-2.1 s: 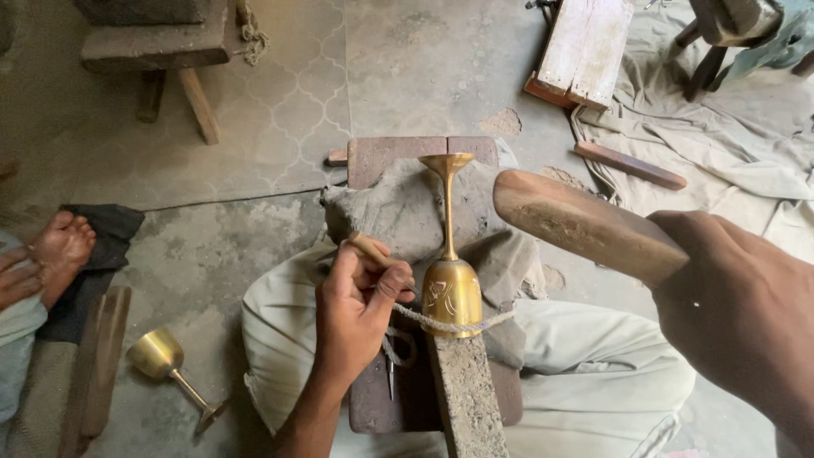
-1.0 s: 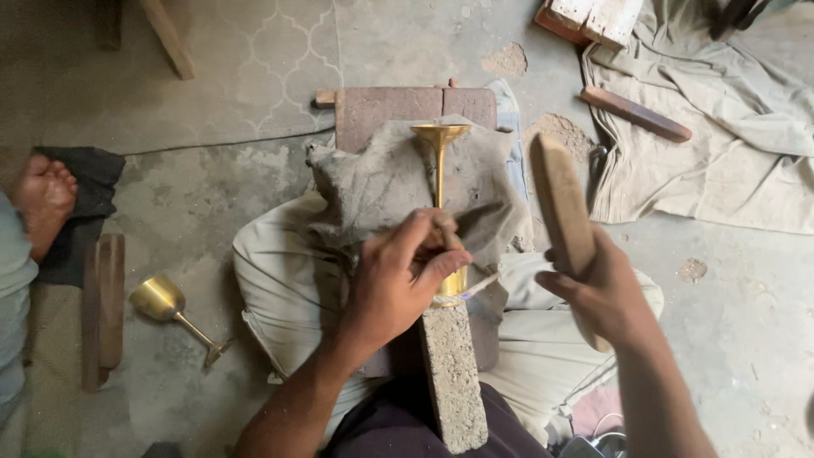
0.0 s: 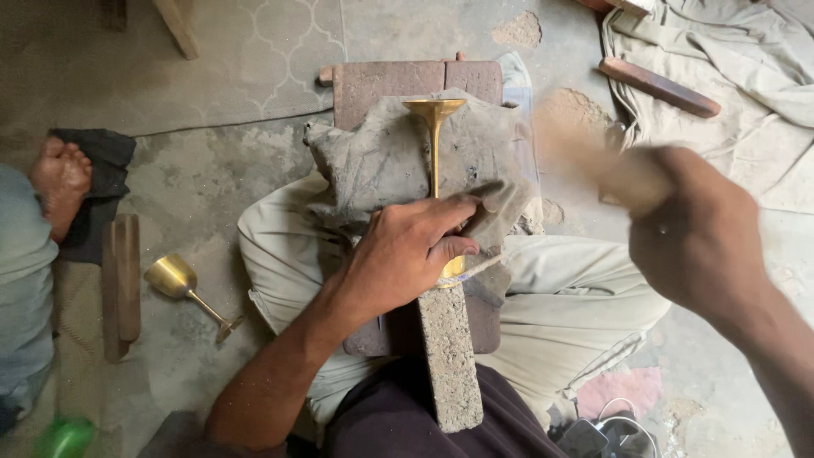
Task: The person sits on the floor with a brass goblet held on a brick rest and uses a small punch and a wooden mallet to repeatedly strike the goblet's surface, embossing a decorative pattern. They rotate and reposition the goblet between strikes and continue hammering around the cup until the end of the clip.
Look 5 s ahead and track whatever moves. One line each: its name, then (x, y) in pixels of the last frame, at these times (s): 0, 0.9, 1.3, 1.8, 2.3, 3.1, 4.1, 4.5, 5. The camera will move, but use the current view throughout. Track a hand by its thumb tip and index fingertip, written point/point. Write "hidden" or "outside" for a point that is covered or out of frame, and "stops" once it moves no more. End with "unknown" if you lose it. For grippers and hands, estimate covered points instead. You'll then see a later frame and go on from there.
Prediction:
wooden mallet bar: (623, 172) (608, 196) (651, 240) (708, 182) (687, 254) (686, 358) outside (716, 99) (753, 130)
small metal punch: (472, 219) (425, 259) (422, 216) (496, 231) (513, 251) (520, 304) (470, 222) (503, 215) (546, 207)
left hand: (478, 248)/(474, 212) (461, 262)/(446, 236) (444, 227)/(430, 216) (496, 260)/(505, 209) (498, 277)/(515, 240) (490, 283)/(529, 290) (504, 242)/(478, 216) (524, 236)/(499, 214) (557, 207)/(565, 179)
right hand: (645, 202)/(639, 167) (657, 195)/(604, 167) (698, 246)/(660, 194) (648, 252)/(679, 197) (638, 291)/(659, 250) (630, 366)/(653, 343) outside outside outside/(809, 91)

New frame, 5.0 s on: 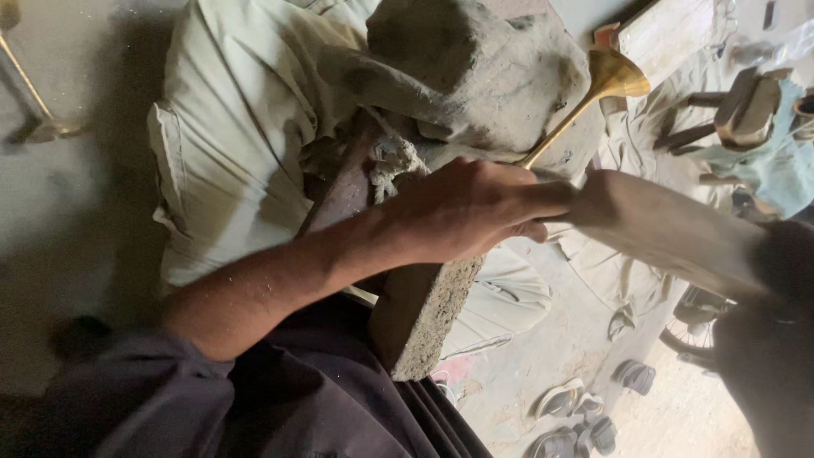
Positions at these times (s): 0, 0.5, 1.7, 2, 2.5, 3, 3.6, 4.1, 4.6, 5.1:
wooden mallet bar: (693, 242) (727, 309) (628, 319) (537, 342) (527, 376) (537, 341) (606, 349) (617, 251) (620, 246) (607, 267)
small metal punch: (549, 216) (553, 225) (473, 177) (496, 276) (497, 294) (499, 274) (499, 271) (468, 210) (449, 199) (430, 188)
left hand: (554, 221)/(585, 205) (521, 241)/(547, 212) (485, 202)/(485, 174) (488, 238)/(527, 271) (487, 270)/(517, 307) (483, 233)/(523, 267) (482, 233)/(529, 262) (470, 245)/(499, 195) (461, 237)/(461, 205) (456, 209)/(448, 193)
right hand: (737, 260)/(739, 238) (661, 321)/(713, 284) (624, 338)/(665, 316) (499, 348)/(530, 342) (477, 346)/(514, 348) (529, 348)/(557, 349) (555, 335)/(577, 337) (652, 272)/(654, 243) (664, 265)/(649, 234) (652, 288)/(653, 256)

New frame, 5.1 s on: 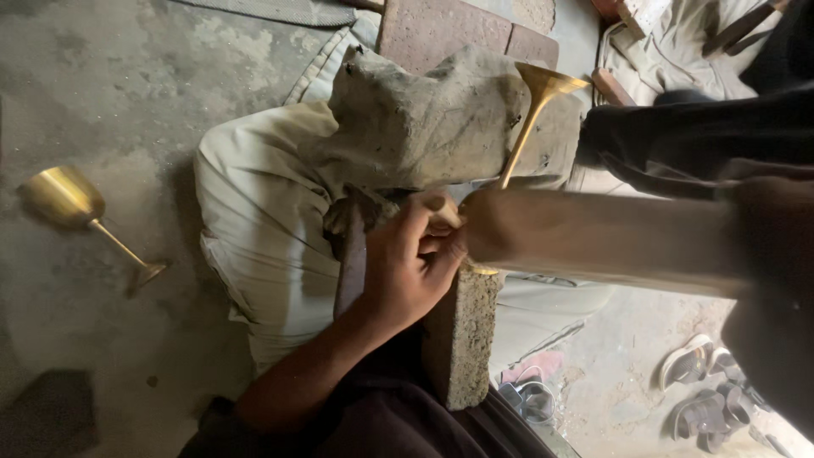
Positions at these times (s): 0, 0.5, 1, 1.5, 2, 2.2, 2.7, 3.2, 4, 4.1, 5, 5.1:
wooden mallet bar: (649, 238) (640, 160) (728, 201) (700, 213) (665, 229) (622, 228) (508, 183) (499, 192) (598, 203) (600, 208) (626, 318) (572, 326)
small metal punch: (440, 216) (459, 226) (500, 238) (531, 256) (484, 233) (465, 232) (420, 228) (391, 215) hidden hidden (494, 265) (488, 269)
engraved brass goblet: (505, 182) (505, 182) (505, 182) (505, 182) (505, 182) (505, 182) (470, 184) (468, 184) (532, 199) stops
left hand: (471, 228)/(458, 216) (482, 247)/(466, 219) (505, 262)/(508, 234) (509, 244)/(544, 241) (481, 255)/(497, 219) (478, 251)/(483, 216) (430, 250)/(422, 224) (409, 233)/(400, 207) (446, 234)/(432, 221) (450, 238)/(439, 220) (465, 266)/(504, 257) (464, 260)/(500, 261)
right hand: (709, 248)/(696, 215) (694, 230)/(697, 198) (703, 270)/(719, 246) (688, 304)/(707, 284) (665, 241)/(693, 207) (666, 221)/(656, 202) (476, 220)/(489, 182) (461, 222)/(487, 185) (630, 194)/(603, 148) (647, 213)/(613, 149) (584, 312)/(622, 296) (583, 334)/(593, 305)

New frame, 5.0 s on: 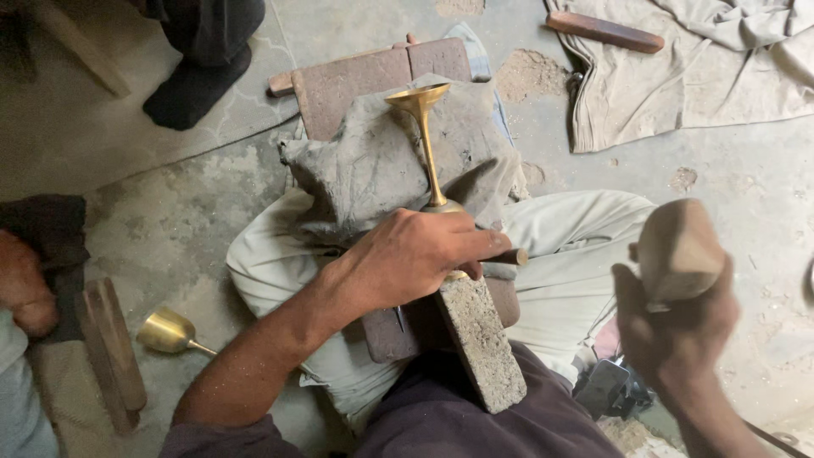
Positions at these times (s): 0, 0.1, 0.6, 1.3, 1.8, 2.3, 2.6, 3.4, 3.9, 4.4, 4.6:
wooden mallet bar: (678, 254) (628, 283) (666, 250) (619, 216) (602, 165) (550, 163) (534, 160) (500, 156) (531, 153) (613, 163) (664, 170)
small metal punch: (504, 257) (500, 263) (493, 234) (464, 228) (446, 212) (401, 242) (403, 245) (407, 252) (408, 253) (451, 231) (476, 236)
left hand: (477, 268)/(508, 246) (474, 263)/(506, 251) (478, 252)/(499, 222) (468, 245)/(475, 214) (459, 229)/(453, 215) (431, 248)/(416, 242) (434, 250)/(421, 237) (436, 252)/(428, 245) (434, 253)/(425, 248) (465, 254)/(457, 227) (463, 252)/(487, 220)
right hand: (628, 265)/(663, 233) (647, 286)/(637, 254) (659, 269)/(689, 252) (670, 198)/(648, 177) (649, 162)/(621, 138) (579, 145)/(560, 106) (455, 188)/(444, 146) (468, 172)/(432, 131) (474, 175)/(454, 128) (642, 172)/(618, 128) (617, 200)/(634, 174)

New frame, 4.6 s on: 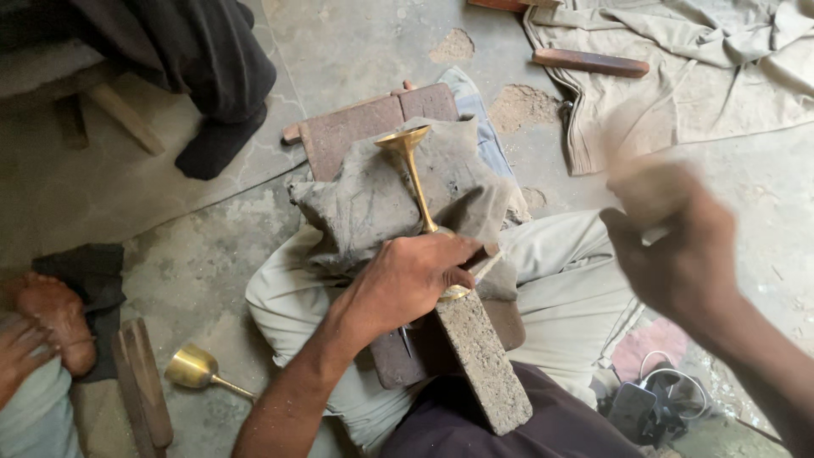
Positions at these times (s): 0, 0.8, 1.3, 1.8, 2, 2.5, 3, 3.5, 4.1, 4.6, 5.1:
wooden mallet bar: (651, 184) (630, 212) (587, 196) (672, 191) (661, 204) (455, 205) (483, 205) (570, 223) (565, 195) (661, 212) (629, 180)
small metal punch: (476, 258) (429, 263) (443, 264) (496, 265) (480, 260) (399, 275) (426, 294) (427, 271) (440, 260) (510, 265) (453, 254)
left hand: (465, 275)/(484, 242) (451, 276)/(433, 256) (461, 283)/(447, 259) (479, 285)/(499, 254) (476, 281)/(479, 250) (416, 290)/(402, 269) (437, 306)/(431, 299) (450, 280)/(431, 261) (460, 278)/(443, 256) (489, 281)/(513, 249) (467, 272)/(456, 245)
right hand: (610, 216)/(623, 190) (648, 210)/(627, 181) (617, 208)/(587, 170) (623, 234)/(648, 210) (622, 238)/(642, 194) (438, 262)/(477, 217) (459, 256)/(453, 223) (531, 263)/(558, 212) (613, 209)/(591, 156) (617, 258)/(645, 226) (623, 219)/(646, 169)

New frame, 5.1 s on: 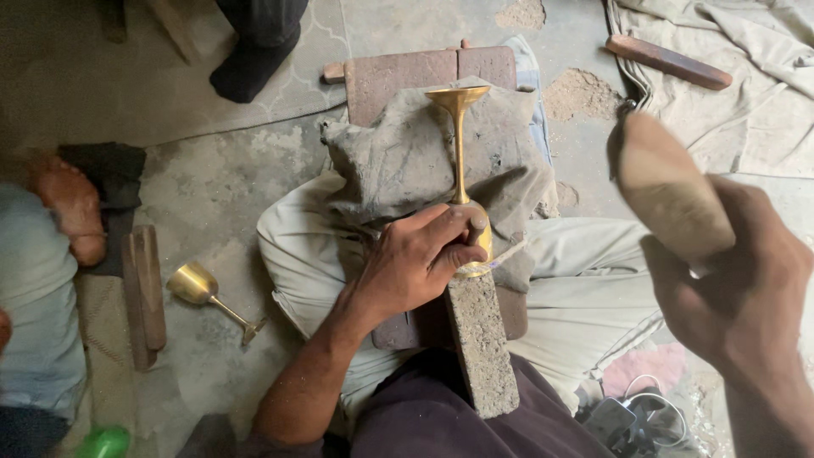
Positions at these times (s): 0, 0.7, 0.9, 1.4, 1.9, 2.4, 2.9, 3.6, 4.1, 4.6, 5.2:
wooden mallet bar: (678, 197) (596, 166) (615, 168) (596, 176) (536, 181) (537, 201) (519, 186) (533, 168) (551, 227) (520, 210) (503, 190)
small metal punch: (472, 233) (446, 213) (490, 223) (479, 223) (472, 227) (467, 228) (462, 230) (461, 233) (449, 223) (435, 213) (455, 235)
left hand: (481, 253)/(477, 224) (463, 224)/(459, 195) (500, 245)/(500, 205) (487, 241)/(493, 210) (475, 246)/(479, 206) (476, 251)/(479, 220) (471, 249)/(473, 220) (468, 250)/(468, 221) (472, 262)/(474, 231) (454, 231)/(444, 206) (465, 251)/(462, 222)
right hand: (658, 237)/(700, 189) (628, 239)/(663, 215) (600, 223)/(640, 195) (591, 237)/(606, 201) (578, 220)/(579, 183) (586, 208)/(573, 178) (572, 205)/(567, 177) (560, 229)/(566, 196) (592, 226)/(582, 199) (558, 267)/(570, 230) (554, 259)/(566, 217)

